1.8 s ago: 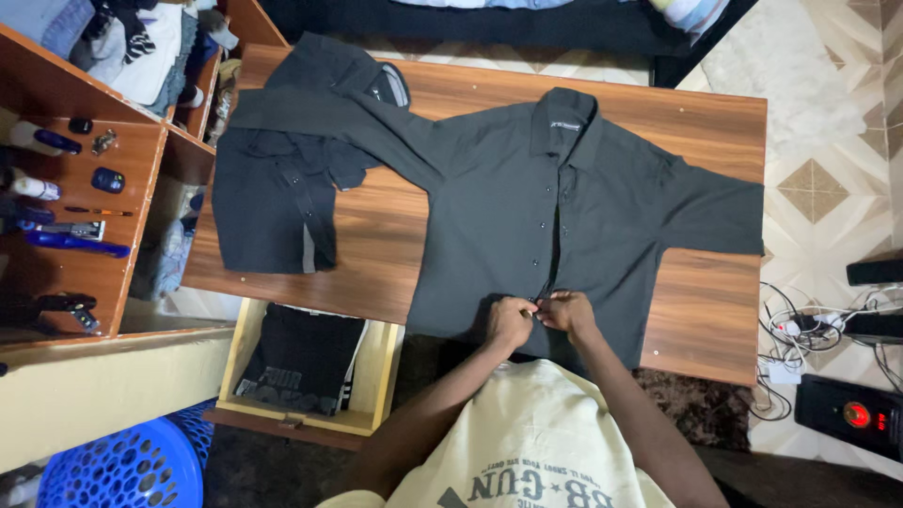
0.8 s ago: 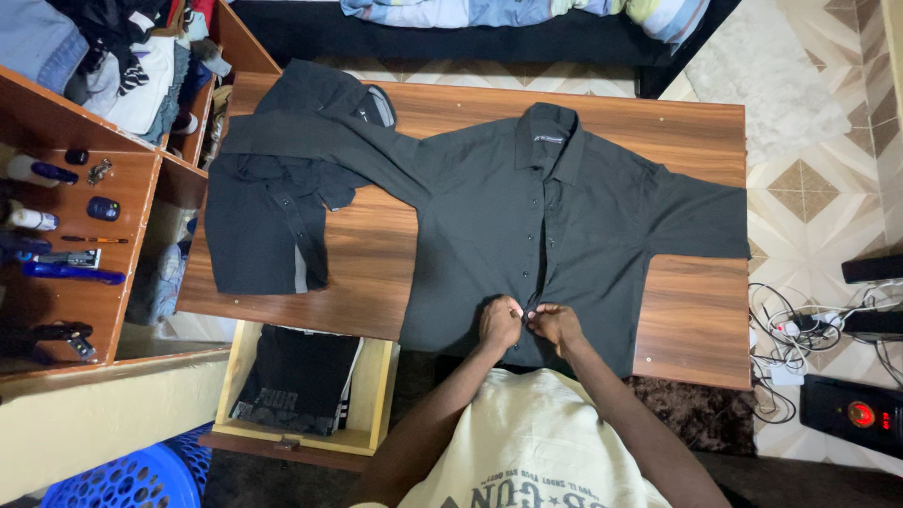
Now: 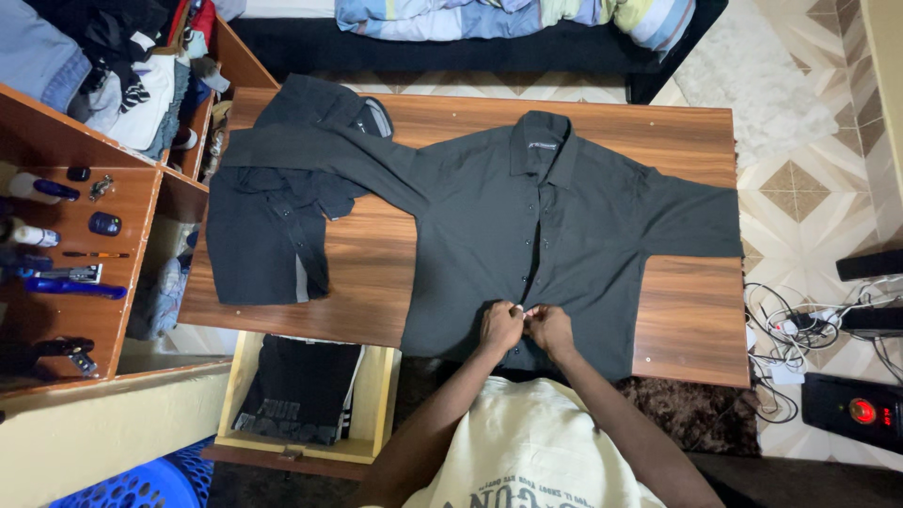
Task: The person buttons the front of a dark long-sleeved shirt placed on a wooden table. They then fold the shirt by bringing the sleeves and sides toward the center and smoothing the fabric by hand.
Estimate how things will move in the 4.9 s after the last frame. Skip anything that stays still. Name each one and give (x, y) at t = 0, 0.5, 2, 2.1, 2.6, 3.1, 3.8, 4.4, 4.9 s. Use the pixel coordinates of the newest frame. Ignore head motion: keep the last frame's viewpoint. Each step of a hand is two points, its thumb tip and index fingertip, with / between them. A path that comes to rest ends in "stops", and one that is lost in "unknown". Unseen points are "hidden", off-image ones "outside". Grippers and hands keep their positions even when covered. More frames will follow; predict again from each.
left hand: (520, 306)/(515, 312) (517, 314)/(511, 307) (514, 313)/(514, 313) (513, 314)/(513, 313) (514, 314)/(513, 316) (515, 311)/(516, 314) (517, 315)/(511, 313) (487, 325)/(460, 287) (473, 354)/(445, 310)
right hand: (525, 318)/(526, 318) (522, 322)/(523, 321) (525, 316)/(526, 314) (526, 313)/(527, 313) (532, 315)/(525, 317) (522, 324)/(521, 321) (527, 322)/(520, 324) (560, 321)/(589, 302) (560, 362)/(610, 335)

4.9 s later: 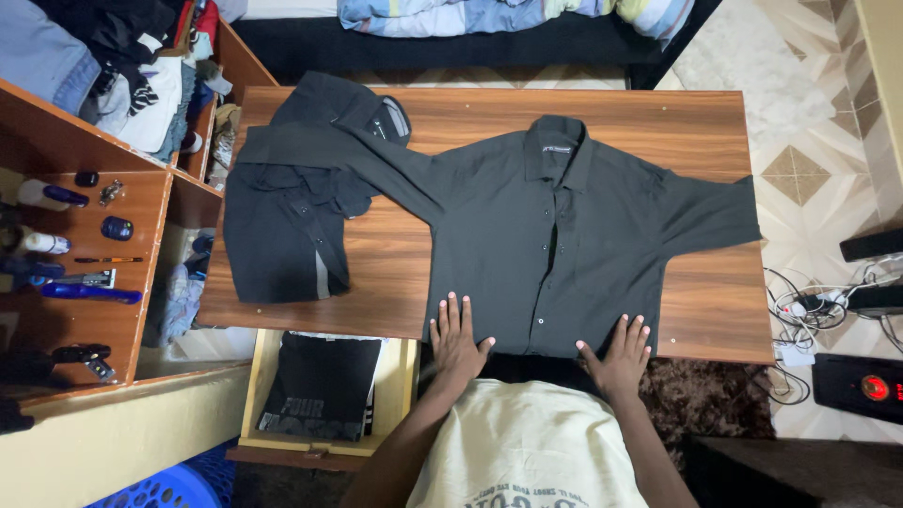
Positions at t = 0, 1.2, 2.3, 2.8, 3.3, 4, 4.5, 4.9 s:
left hand: (493, 339)/(463, 297) (545, 306)/(545, 299) (535, 288)/(533, 288) (531, 288)/(535, 288) (538, 281)/(534, 289) (535, 283)/(534, 284) (536, 288)/(534, 291) (540, 299)/(534, 286)
right hand: (578, 343)/(627, 315) (549, 287)/(550, 290) (543, 288)/(544, 289) (548, 292)/(543, 294) (541, 295)/(540, 297) stops

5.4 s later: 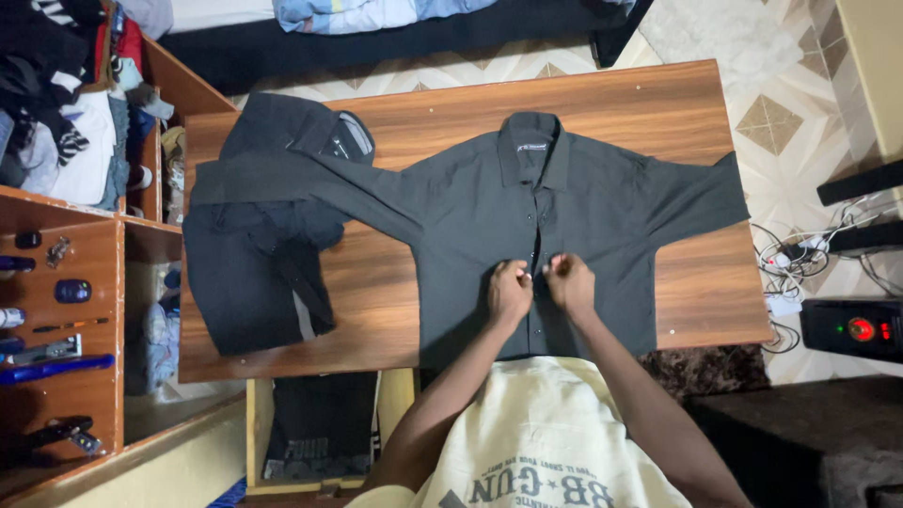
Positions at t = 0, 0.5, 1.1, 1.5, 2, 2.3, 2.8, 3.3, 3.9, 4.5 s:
left hand: (525, 277)/(523, 266) (520, 254)/(524, 249) stops
right hand: (545, 267)/(555, 267) (537, 253)/(535, 261) (533, 256)/(530, 255) (534, 251)/(531, 253) (532, 255)/(534, 254) (535, 258)/(538, 254) (534, 261)/(533, 259) (535, 261)/(532, 261) (528, 259)/(530, 260) (532, 258)/(535, 253)

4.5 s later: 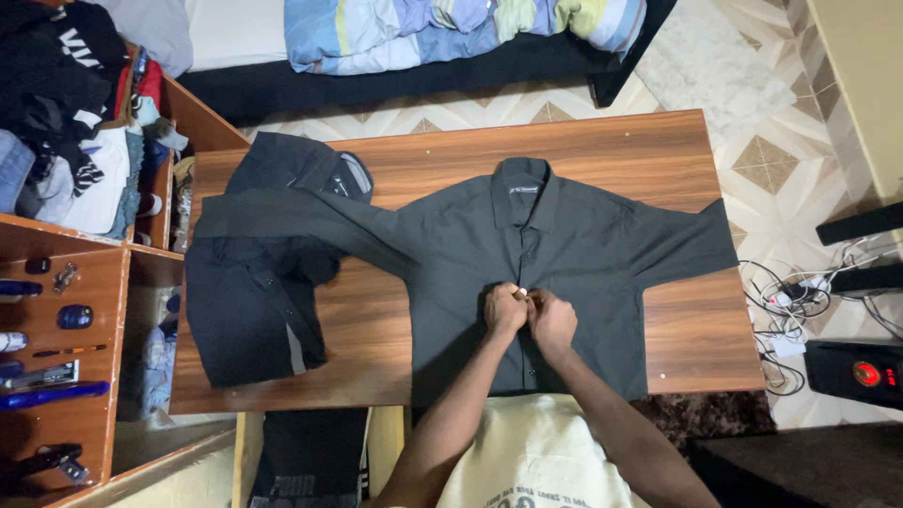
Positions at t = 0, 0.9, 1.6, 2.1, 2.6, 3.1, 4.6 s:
dark long-sleeved button-up shirt: (525, 281) (523, 280) (524, 279) (523, 280) (524, 287) (520, 300) (519, 294)
left hand: (522, 293)/(519, 295) (518, 292)/(513, 290) (519, 294)/(513, 290) (515, 297)/(511, 291) (487, 324)/(452, 293) (505, 315)/(496, 302) (513, 282)/(514, 281)
right hand: (528, 299)/(531, 294) (529, 300)/(529, 296) (527, 300)/(527, 299) (531, 300)/(525, 300) (563, 334)/(614, 305) (551, 327)/(570, 301) (526, 278)/(524, 279)

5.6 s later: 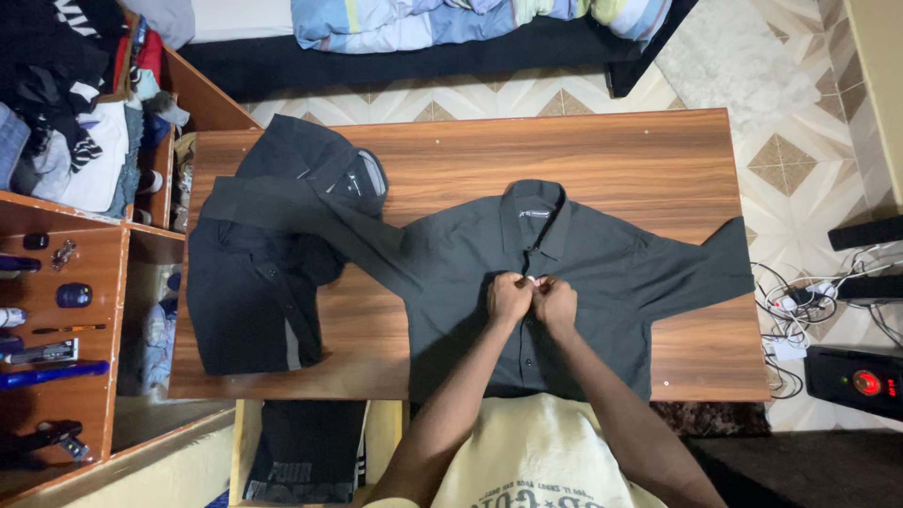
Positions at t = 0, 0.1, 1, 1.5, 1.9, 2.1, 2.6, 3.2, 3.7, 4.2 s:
dark long-sleeved button-up shirt: (529, 298) (530, 297) (530, 298) (529, 302) (528, 302) (528, 305) (540, 309) (536, 315) (535, 322) (531, 330)
left hand: (528, 280)/(523, 283) (529, 279)/(523, 281) (521, 280)/(518, 278) (520, 289)/(516, 283) (522, 285)/(515, 283) (532, 251)/(531, 241) (540, 244)/(528, 246) (525, 269)/(522, 258) (527, 283)/(527, 278) (525, 289)/(524, 285)
right hand: (532, 284)/(537, 284) (532, 284)/(537, 285) (535, 291)/(530, 290) (529, 251)/(531, 263) (539, 258)/(545, 259) (544, 260)/(543, 259) (540, 265)/(539, 268) (539, 267)/(534, 268) (540, 275)/(537, 278) (537, 279)/(532, 281)

